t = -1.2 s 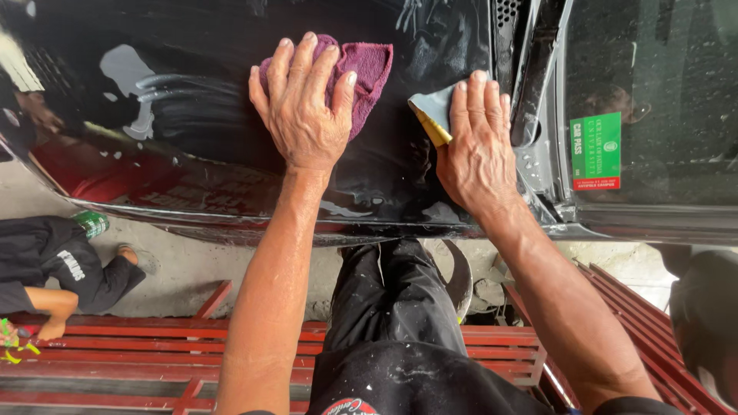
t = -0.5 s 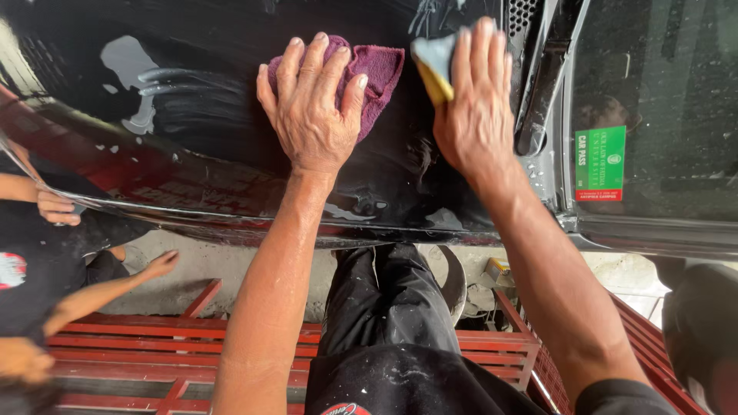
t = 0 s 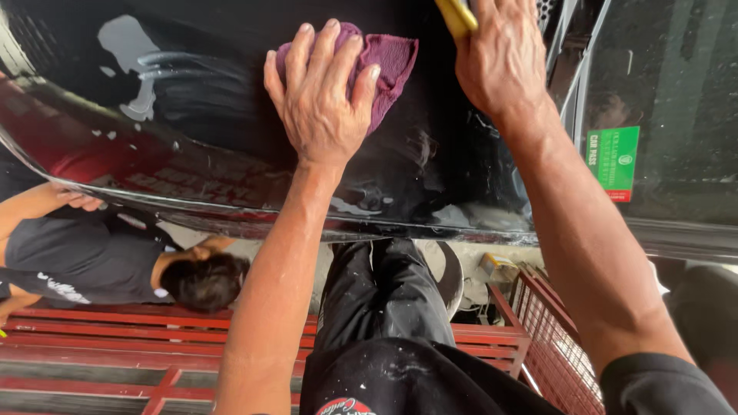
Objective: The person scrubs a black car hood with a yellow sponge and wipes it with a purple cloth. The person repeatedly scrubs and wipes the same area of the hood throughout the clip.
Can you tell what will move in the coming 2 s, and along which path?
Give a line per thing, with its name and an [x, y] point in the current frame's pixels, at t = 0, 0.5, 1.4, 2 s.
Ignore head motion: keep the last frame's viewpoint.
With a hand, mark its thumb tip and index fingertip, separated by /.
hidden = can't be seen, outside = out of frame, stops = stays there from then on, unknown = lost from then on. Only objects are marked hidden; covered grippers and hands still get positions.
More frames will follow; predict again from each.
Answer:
yellow sponge with grey sanding face: [458, 14] [431, 90] [407, 1] [450, 19]
purple cloth: [367, 67] [352, 57] [265, 28] [255, 29]
left hand: [375, 65]/[356, 39] [339, 46]/[323, 24] [262, 34]/[238, 5] [263, 29]/[237, 6]
right hand: [476, 61]/outside [464, 116]/[446, 48] [440, 47]/outside [455, 49]/outside

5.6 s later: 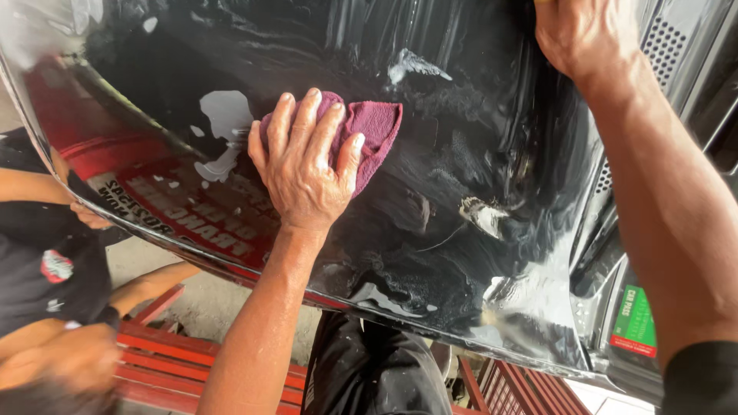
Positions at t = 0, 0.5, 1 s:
purple cloth: [349, 131] [336, 134] [363, 117]
left hand: [362, 133]/[339, 107] [364, 130]/[328, 94] [371, 117]/[347, 87]

